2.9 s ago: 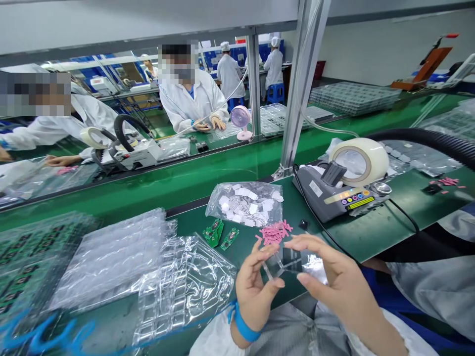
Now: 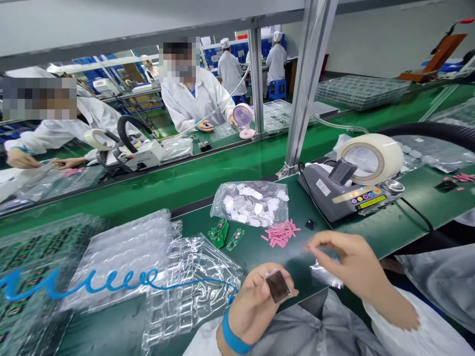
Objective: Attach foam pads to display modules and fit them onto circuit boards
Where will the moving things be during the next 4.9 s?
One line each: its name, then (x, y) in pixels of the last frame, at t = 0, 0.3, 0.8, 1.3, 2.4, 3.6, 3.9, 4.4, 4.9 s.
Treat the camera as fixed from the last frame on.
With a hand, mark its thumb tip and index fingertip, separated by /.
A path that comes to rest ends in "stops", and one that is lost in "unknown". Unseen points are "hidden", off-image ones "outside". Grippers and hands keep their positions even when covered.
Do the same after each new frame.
clear plastic display frame: (278, 287) (282, 295) (267, 291) (257, 287) (301, 302) (308, 278) (311, 286) (330, 303) (326, 302)
dark glass display panel: (278, 287) (282, 296) (267, 292) (258, 288) (301, 304) (308, 279) (311, 287) (330, 304) (326, 303)
pink foam strip: (307, 247) (279, 281) (264, 279) (253, 276) (294, 287) (303, 264) (305, 271) (323, 285) (323, 287)
white backing pad: hidden hidden hidden (275, 205) (315, 281) (325, 268) (330, 276) (346, 296) (356, 273)
left hand: (268, 287)/(284, 277) (275, 293)/(288, 285) (258, 283)/(272, 281) (247, 282)/(261, 275) (293, 304)/(309, 289) (299, 276)/(315, 269) (299, 277)/(322, 275) (321, 298)/(346, 290) (311, 285)/(339, 302)
right hand: (313, 248)/(310, 253) (292, 276)/(289, 288) (290, 240)/(282, 240) (270, 208)/(272, 205) (311, 271)/(303, 266) (349, 273)/(343, 278) (335, 255)/(336, 257) (357, 289)/(326, 282) (365, 280)/(359, 259)

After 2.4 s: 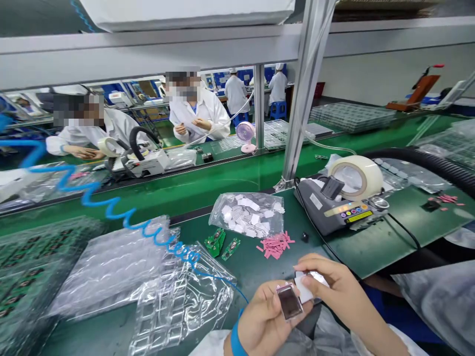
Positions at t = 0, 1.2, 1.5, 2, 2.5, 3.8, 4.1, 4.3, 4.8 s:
clear plastic display frame: (289, 302) (298, 281) (299, 288) (315, 304) (313, 305) (321, 312) (327, 299) (330, 290) (339, 269)
dark glass display panel: (289, 303) (298, 282) (299, 289) (315, 305) (313, 306) hidden hidden hidden (339, 268)
pink foam strip: (284, 288) (293, 269) (295, 274) (311, 288) (312, 292) hidden hidden hidden (338, 258)
white backing pad: (305, 287) (313, 272) (317, 279) (331, 300) (340, 277) (323, 313) (355, 316) (346, 292) (341, 279)
left hand: (282, 302)/(298, 290) (290, 279)/(304, 274) (289, 279)/(310, 278) (308, 299)/(330, 293) (300, 289)/(325, 307) (321, 297)/(332, 319) unknown
right hand: (302, 277)/(294, 272) (336, 279)/(331, 285) (327, 267)/(328, 269) (342, 294)/(316, 288) (348, 283)/(343, 265) (331, 330)/(319, 313) (386, 343)/(341, 308) (365, 308)/(350, 295) (362, 218)/(353, 223)

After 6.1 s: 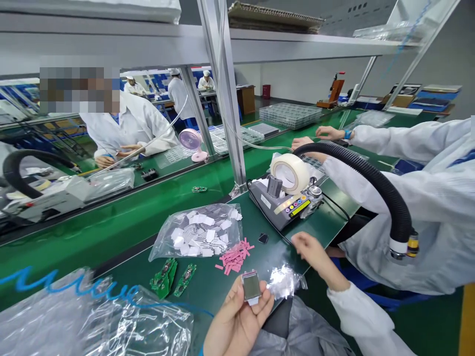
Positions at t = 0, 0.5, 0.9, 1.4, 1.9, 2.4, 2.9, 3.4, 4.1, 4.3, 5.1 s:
clear plastic display frame: (252, 287) (252, 296) (252, 294) (246, 296) (167, 348) (147, 340) hidden hidden hidden hidden hidden
dark glass display panel: (252, 287) (252, 296) (252, 294) (246, 296) (167, 348) hidden hidden hidden hidden hidden hidden
pink foam strip: (250, 275) (251, 281) (252, 281) (245, 282) (167, 333) (146, 336) hidden hidden hidden hidden hidden
white backing pad: (253, 299) (254, 310) (252, 309) (247, 311) hidden hidden hidden hidden hidden hidden hidden
green circuit board: (185, 280) (185, 280) (185, 280) (185, 280) (185, 280) (194, 292) (210, 328) (245, 334) (230, 341) stops
left hand: (245, 287)/(249, 278) (240, 296)/(247, 293) (245, 290)/(250, 295) (238, 293)/(242, 301) (162, 344)/outside (140, 354)/(146, 343) (222, 330)/(205, 290) (254, 341)/(247, 305) (256, 348)/(249, 312) (253, 349)/(247, 314) (254, 350)/(243, 330)
right hand: (289, 241)/(293, 246) (302, 232)/(307, 240) (265, 295)/(273, 308) (248, 288)/(255, 296) (195, 289)/(195, 279) (193, 292)/(198, 283) (222, 343)/(208, 321) (265, 350)/(251, 328) (249, 339)/(237, 341) (245, 349)/(241, 350) (242, 342)/outside

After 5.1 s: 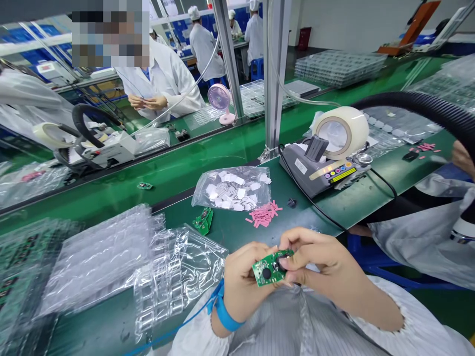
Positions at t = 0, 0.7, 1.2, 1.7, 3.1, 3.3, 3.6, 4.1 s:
green circuit board: (273, 268) (198, 184) (160, 169) (135, 183) stops
clear plastic display frame: hidden hidden hidden hidden hidden hidden (279, 247) (271, 233)
left hand: (291, 278)/(282, 262) (204, 180)/(207, 181) (178, 151)/(175, 148) (160, 230)/(167, 225) unknown
right hand: (283, 269)/(282, 279) (277, 249)/(270, 226) unknown

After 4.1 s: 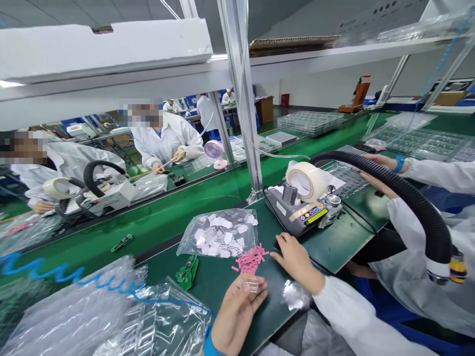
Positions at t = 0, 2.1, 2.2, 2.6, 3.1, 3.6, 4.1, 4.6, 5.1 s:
clear plastic display frame: (251, 287) (424, 275) (422, 278) (380, 317) (251, 340) outside (237, 355) (248, 351) (249, 355)
dark glass display panel: hidden (424, 276) (425, 278) (398, 291) (273, 313) (237, 319) (246, 311) (255, 308) (256, 309)
left hand: (253, 284)/(257, 284) (445, 280)/(438, 276) (442, 277)/(436, 276) (391, 306)/(387, 310) (242, 350)/(271, 338) outside/(237, 355) outside/(249, 345) outside/(259, 341) outside/(259, 344)
right hand: (274, 253)/(273, 245) (431, 274)/(420, 270) (431, 275)/(423, 272) (402, 291)/(391, 269) (283, 327)/(276, 300) (249, 310)/(249, 318) (256, 302)/(257, 311) (264, 299)/(265, 311) (263, 300)/(266, 314)

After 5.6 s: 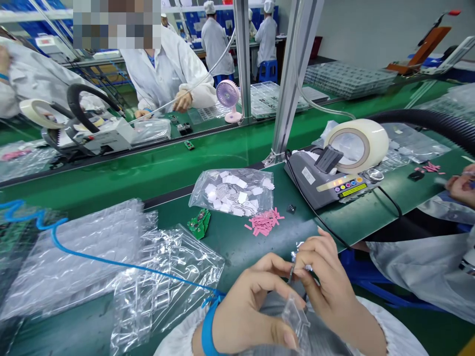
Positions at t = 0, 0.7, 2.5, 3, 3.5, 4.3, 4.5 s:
clear plastic display frame: (295, 318) (302, 302) hidden hidden (305, 334) (291, 277) (297, 284)
dark glass display panel: (292, 270) (301, 265) hidden hidden (300, 287) (310, 267) (310, 271)
left hand: outside/(308, 310) (302, 316)/(309, 293) unknown
right hand: (300, 268)/(299, 278) (302, 280)/(297, 254) unknown

